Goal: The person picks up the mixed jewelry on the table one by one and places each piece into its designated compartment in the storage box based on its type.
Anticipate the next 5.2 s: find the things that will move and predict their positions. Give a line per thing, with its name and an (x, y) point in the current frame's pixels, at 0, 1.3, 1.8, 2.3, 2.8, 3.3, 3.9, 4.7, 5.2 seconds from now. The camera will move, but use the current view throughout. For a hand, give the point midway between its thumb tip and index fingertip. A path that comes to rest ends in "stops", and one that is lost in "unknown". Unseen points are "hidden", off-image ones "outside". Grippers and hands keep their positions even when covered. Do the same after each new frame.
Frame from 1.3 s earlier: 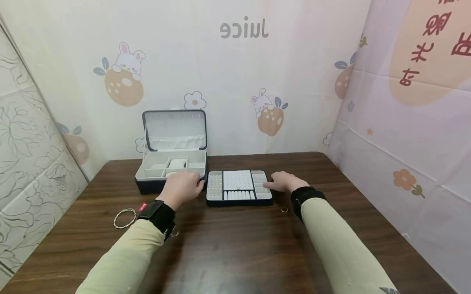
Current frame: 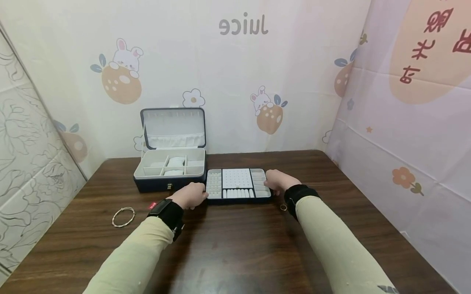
navy jewelry tray with white compartments: (238, 185) (240, 188) (237, 196) (232, 207) (233, 214) stops
left hand: (211, 198) (212, 201) (206, 211) (199, 224) (197, 232) (198, 235) stops
right hand: (275, 185) (279, 188) (276, 194) (273, 203) (274, 209) (275, 212) (276, 204) (290, 208) (290, 207)

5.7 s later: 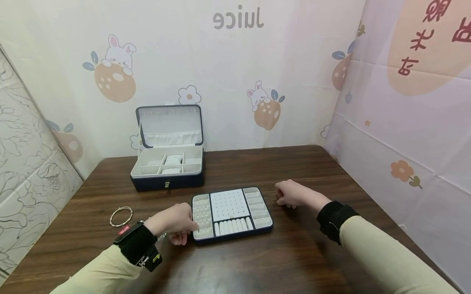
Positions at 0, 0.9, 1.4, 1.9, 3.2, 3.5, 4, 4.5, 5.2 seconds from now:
left hand: (198, 234) (197, 234) (197, 234) (197, 234) (197, 235) (197, 234) (193, 230) (180, 223) (173, 218)
right hand: (286, 202) (275, 196) (269, 199) (265, 203) (255, 215) (253, 217) (251, 222) (250, 224) (251, 226)

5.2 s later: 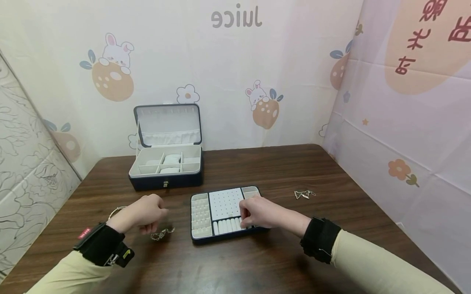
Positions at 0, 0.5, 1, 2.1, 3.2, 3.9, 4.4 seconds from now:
pearl earring: (140, 221) (140, 221) (140, 221) (140, 221) hidden (141, 222) (152, 209)
left hand: (171, 217) (166, 218) (160, 218) (146, 219) (142, 224) (142, 220) (155, 211)
right hand: (250, 225) (249, 226) (252, 226) (252, 228) (253, 219) (252, 213) (252, 211)

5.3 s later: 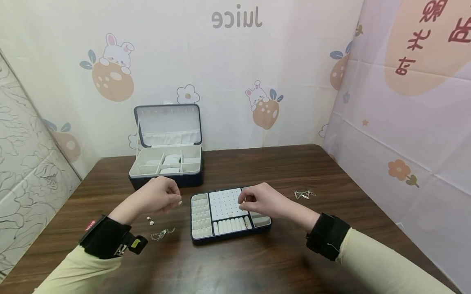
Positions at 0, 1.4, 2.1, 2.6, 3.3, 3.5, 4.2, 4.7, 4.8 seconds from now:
pearl earring: (180, 203) hidden hidden hidden hidden hidden (211, 200) stops
left hand: (185, 201) (207, 200) (209, 200) (209, 200) (213, 199) (213, 199) stops
right hand: (247, 207) (251, 197) (264, 194) stops

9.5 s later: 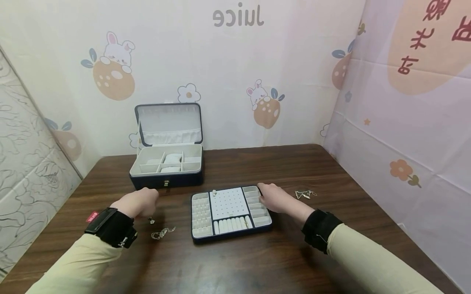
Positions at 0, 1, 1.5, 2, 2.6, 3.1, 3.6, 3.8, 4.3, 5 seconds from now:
pearl earring: (152, 221) (153, 220) (154, 219) (163, 211) (180, 203) (187, 202) (196, 199) (199, 199) (204, 199) (208, 199)

